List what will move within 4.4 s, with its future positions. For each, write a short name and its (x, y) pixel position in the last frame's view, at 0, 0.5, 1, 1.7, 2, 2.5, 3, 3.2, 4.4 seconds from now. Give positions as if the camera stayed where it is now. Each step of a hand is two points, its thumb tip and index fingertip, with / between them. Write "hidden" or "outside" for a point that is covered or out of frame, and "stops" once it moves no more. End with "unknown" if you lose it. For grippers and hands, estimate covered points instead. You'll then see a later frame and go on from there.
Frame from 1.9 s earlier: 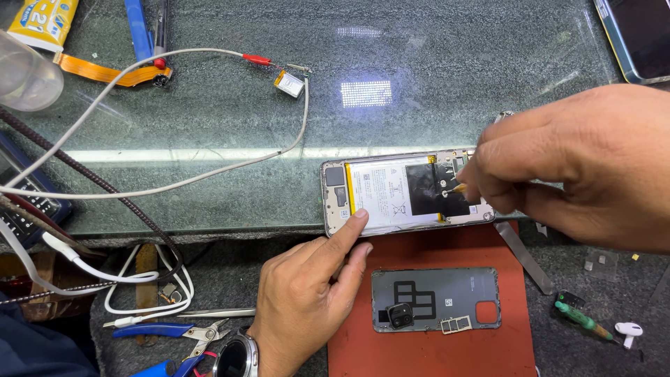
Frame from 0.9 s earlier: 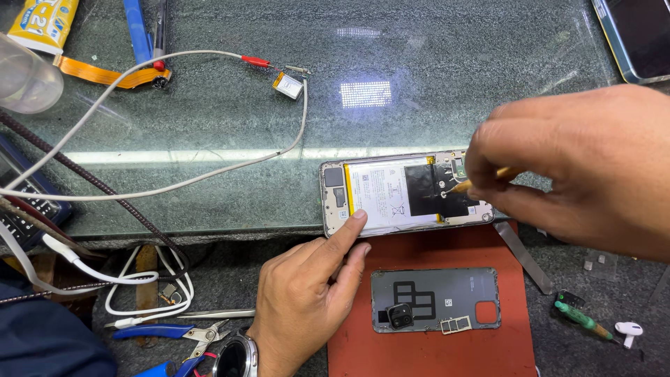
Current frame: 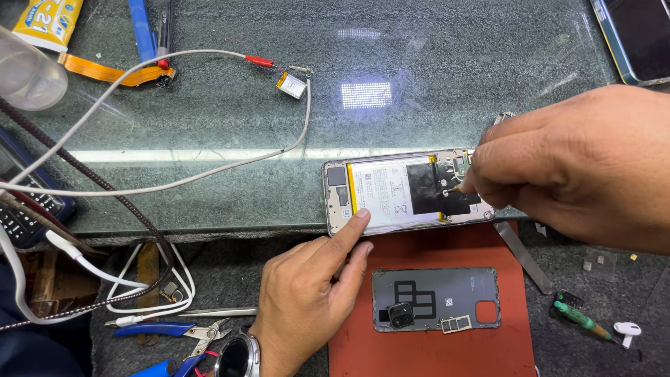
gold precision screwdriver: (464, 186) (505, 173) (502, 169) (502, 170) (503, 171) (502, 170) (488, 304) (478, 306) (502, 308)
left hand: (367, 252)/(366, 213) (365, 253)/(364, 212) (366, 251)/(366, 212) (366, 253)/(365, 212) (365, 252)/(364, 211) (365, 251)/(364, 212) (367, 249)/(367, 209) (366, 248)/(366, 208) (419, 323)/(426, 303)
right hand: (494, 203)/(500, 192) (481, 196)/(478, 168) (477, 197)/(473, 153) (469, 201)/(474, 156) (486, 199)/(487, 160) (484, 198)/(486, 161) (482, 322)/(492, 296) (475, 316)/(489, 295) (509, 315)/(535, 294)

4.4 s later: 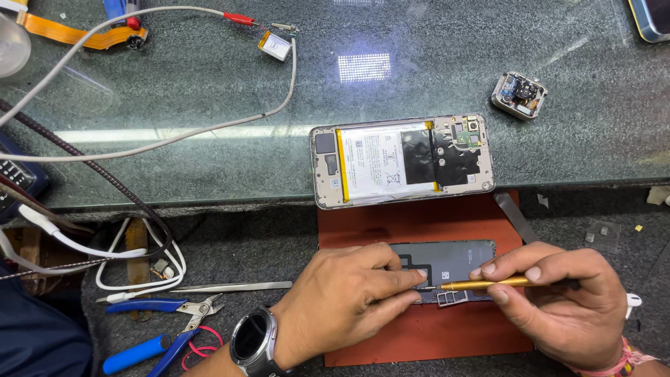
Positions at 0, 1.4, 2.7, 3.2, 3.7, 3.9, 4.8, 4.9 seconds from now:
gold precision screwdriver: (497, 284) (492, 292) (491, 289) (550, 180) (540, 137) (533, 139) (501, 113) (495, 114)
left hand: (411, 300)/(418, 280) (419, 303)/(416, 259) (410, 290)/(410, 275) (393, 265)/(377, 189) (381, 250)/(366, 184) stops
right hand: (505, 290)/(532, 269) (492, 306)/(524, 289) (490, 305)/(521, 287) (552, 184)/(598, 160) (523, 141)/(556, 108) (515, 144)/(543, 119) (482, 136)/(488, 102) (483, 142)/(482, 98)

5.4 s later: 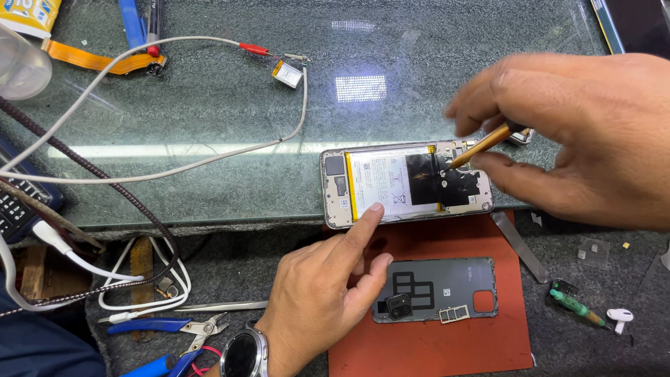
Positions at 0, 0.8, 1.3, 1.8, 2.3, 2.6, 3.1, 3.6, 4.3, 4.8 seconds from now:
gold precision screwdriver: (490, 141) (495, 140) (495, 142) (510, 268) (489, 312) (494, 310) (513, 306) (516, 321) (514, 321) (556, 295)
left hand: (385, 262)/(378, 207) (385, 261)/(380, 206) (383, 261)/(379, 205) (381, 261)/(375, 204) (384, 258)/(380, 200) (384, 257)/(380, 201) (399, 278)/(411, 237) (431, 338)/(436, 315) (428, 331)/(429, 319) (417, 313)/(419, 290)
right hand: (475, 169)/(470, 121) (475, 173)/(474, 130) (478, 169)/(481, 130) (499, 290)/(500, 252) (485, 329)/(489, 301) (489, 325)/(495, 299) (512, 320)/(528, 293) (519, 331)/(541, 305) (516, 334)/(537, 308) (551, 304)/(583, 275)

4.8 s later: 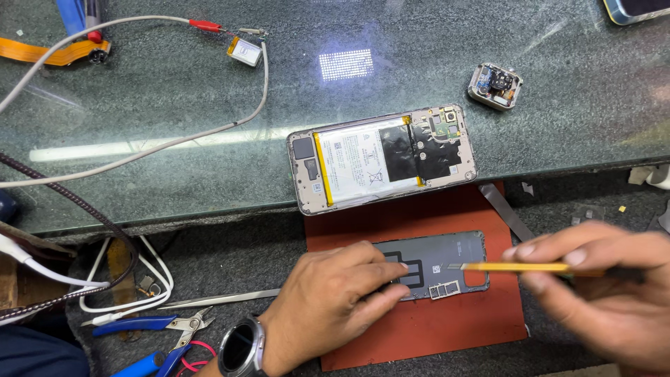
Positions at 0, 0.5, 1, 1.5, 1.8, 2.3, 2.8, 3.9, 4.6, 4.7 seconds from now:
gold precision screwdriver: (544, 268) (596, 164) (580, 143) (569, 129) (565, 129) (548, 136) (541, 120) (511, 192) (457, 267) (498, 231)
left hand: (400, 295)/(401, 272) (390, 280)/(389, 259) (387, 279)/(387, 258) (387, 277)/(387, 259) (387, 278)/(386, 260) (386, 279)/(385, 261) (385, 281)/(384, 261) (389, 277)/(382, 249) (392, 281)/(396, 268) (390, 279)/(395, 266)
right hand: (539, 278)/(572, 246) (580, 172)/(607, 133) (571, 153)/(595, 112) (557, 139)/(581, 99) (555, 142)/(577, 101) (532, 146)/(542, 129) (523, 140)/(527, 105) (515, 210)/(527, 198) (463, 289)/(471, 267) (496, 251)/(508, 255)

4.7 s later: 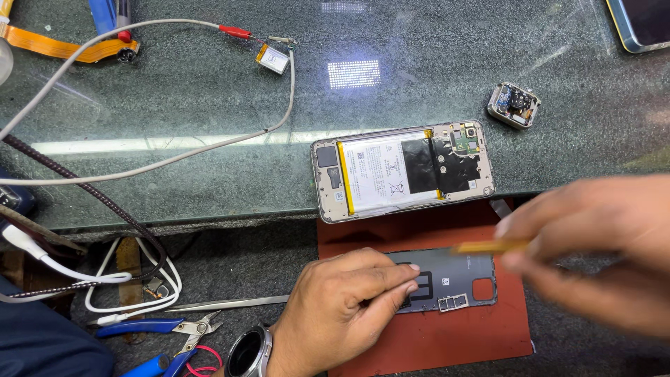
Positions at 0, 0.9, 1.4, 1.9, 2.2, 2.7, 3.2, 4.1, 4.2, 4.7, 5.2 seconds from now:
gold precision screwdriver: (513, 246) (569, 165) (559, 172) (559, 173) (561, 172) (561, 163) (558, 145) (557, 140) (553, 135) (553, 138) (553, 141)
left hand: (409, 290)/(414, 277) (387, 268)/(387, 241) (384, 268)/(384, 243) (382, 266)/(382, 243) stops
right hand: (511, 265)/(524, 269) (550, 180)/(573, 174) (547, 193)/(562, 204) (547, 190)/(563, 204) (549, 188)/(564, 202) (547, 173)/(565, 159) (533, 161)/(537, 134) (531, 152)/(541, 122) (530, 153)/(540, 119) (531, 162)/(540, 128) (526, 158)/(537, 125)

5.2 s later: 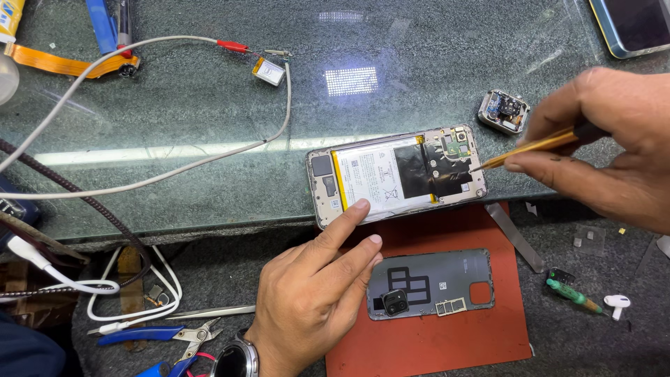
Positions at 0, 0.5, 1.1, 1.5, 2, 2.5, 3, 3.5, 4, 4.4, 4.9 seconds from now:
gold precision screwdriver: (542, 145) (543, 148) (467, 274) (455, 276) (453, 277) (487, 256) (553, 199) (529, 208) (525, 205) (523, 203) (510, 197)
right hand: (517, 161)/(527, 129) (530, 161)/(534, 132) (459, 290)/(497, 293) (447, 297)/(483, 304) (441, 295)/(479, 295) (490, 274)/(522, 263) (539, 204)/(564, 197) (515, 212)/(541, 191) (513, 210)/(533, 191) (512, 208)/(533, 189) (505, 202)/(521, 194)

